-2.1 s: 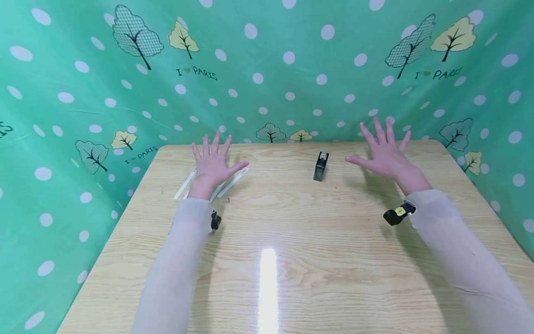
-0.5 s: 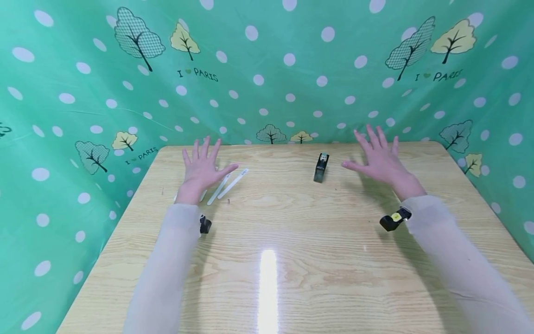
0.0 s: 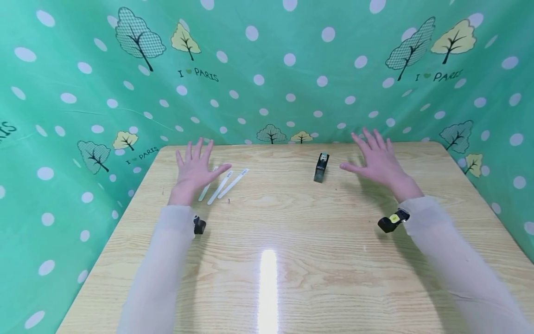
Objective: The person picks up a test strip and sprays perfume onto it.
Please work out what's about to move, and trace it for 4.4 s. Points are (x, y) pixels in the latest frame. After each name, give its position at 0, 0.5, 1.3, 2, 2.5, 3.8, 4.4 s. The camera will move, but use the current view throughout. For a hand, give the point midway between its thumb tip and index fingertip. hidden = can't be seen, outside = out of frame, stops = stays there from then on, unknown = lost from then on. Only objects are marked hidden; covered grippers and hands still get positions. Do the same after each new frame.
left hand: (216, 151) (210, 151) (197, 154) unknown
right hand: (346, 148) (346, 152) (343, 157) (339, 160) unknown

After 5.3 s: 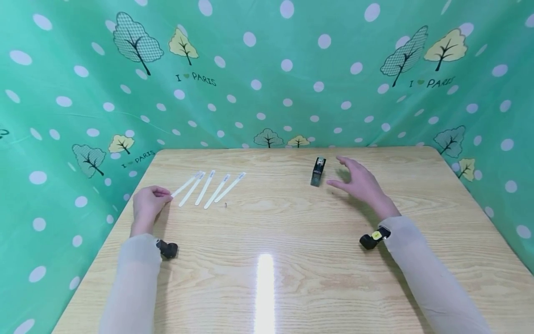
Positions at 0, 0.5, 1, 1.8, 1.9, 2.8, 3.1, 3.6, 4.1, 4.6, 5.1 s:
white paper test strip: (185, 186) (187, 186) (184, 184) (187, 174) (189, 173) (219, 169) (228, 171) (247, 171) (263, 173) (271, 174) (274, 173)
left hand: (164, 196) (164, 196) (163, 196) (169, 189) (171, 187) (198, 184) (206, 185) (226, 183) (240, 185) (249, 186) (251, 185)

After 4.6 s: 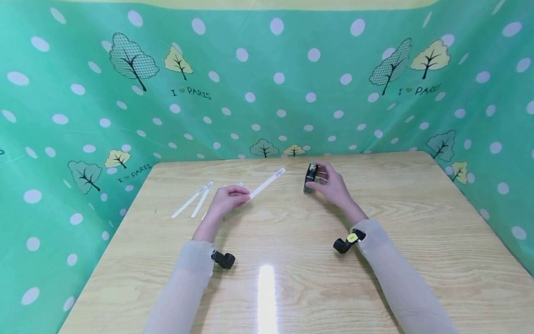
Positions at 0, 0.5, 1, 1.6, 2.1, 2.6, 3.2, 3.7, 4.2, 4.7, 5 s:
white paper test strip: (267, 183) (269, 181) (273, 178) (277, 177) (281, 177) (283, 178) (285, 178) (282, 176) (278, 175) (272, 173) (268, 171)
left hand: (245, 196) (248, 194) (251, 191) (255, 189) (260, 189) (263, 190) (265, 191) (263, 189) (257, 188) (252, 187) (249, 185)
right hand: (309, 173) (306, 166) (305, 163) (299, 169) (296, 173) (296, 174) (297, 175) (299, 175) stops

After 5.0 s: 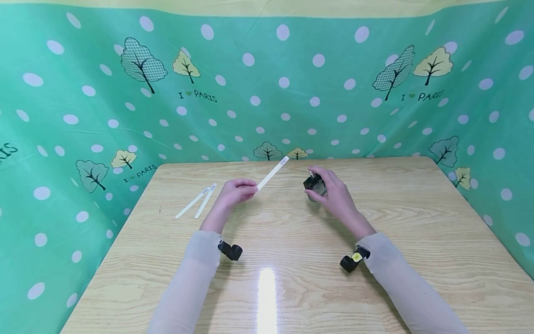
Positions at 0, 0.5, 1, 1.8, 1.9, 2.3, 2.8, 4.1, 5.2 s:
left hand: (253, 187) (250, 183) (249, 182) (255, 182) (256, 182) (256, 181) (256, 181) (225, 179) (168, 200)

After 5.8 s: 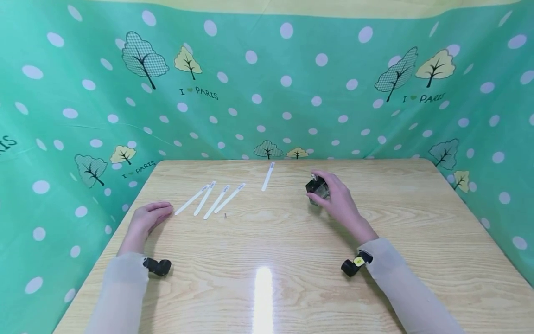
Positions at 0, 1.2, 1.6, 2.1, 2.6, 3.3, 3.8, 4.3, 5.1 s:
white paper test strip: (192, 199) (193, 198) (194, 197) (195, 197) (190, 198) (188, 190) (193, 184) (202, 182) (220, 182)
left hand: (168, 207) (169, 212) (169, 212) (169, 211) (167, 210) (173, 206) (179, 201) (189, 198) (204, 199)

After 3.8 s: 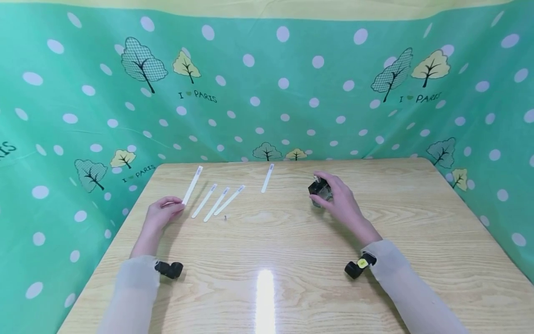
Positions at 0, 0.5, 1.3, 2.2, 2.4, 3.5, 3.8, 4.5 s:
white paper test strip: (193, 186) (201, 183) (217, 184) (240, 183) (244, 184) (264, 188) (269, 189) (275, 191)
dark glass perfume bottle: (321, 190) (320, 190) (320, 189) (316, 190) (316, 190) (311, 191) stops
left hand: (179, 204) (189, 201) (204, 201) (226, 202) (229, 201) (248, 204) (253, 205) (259, 207)

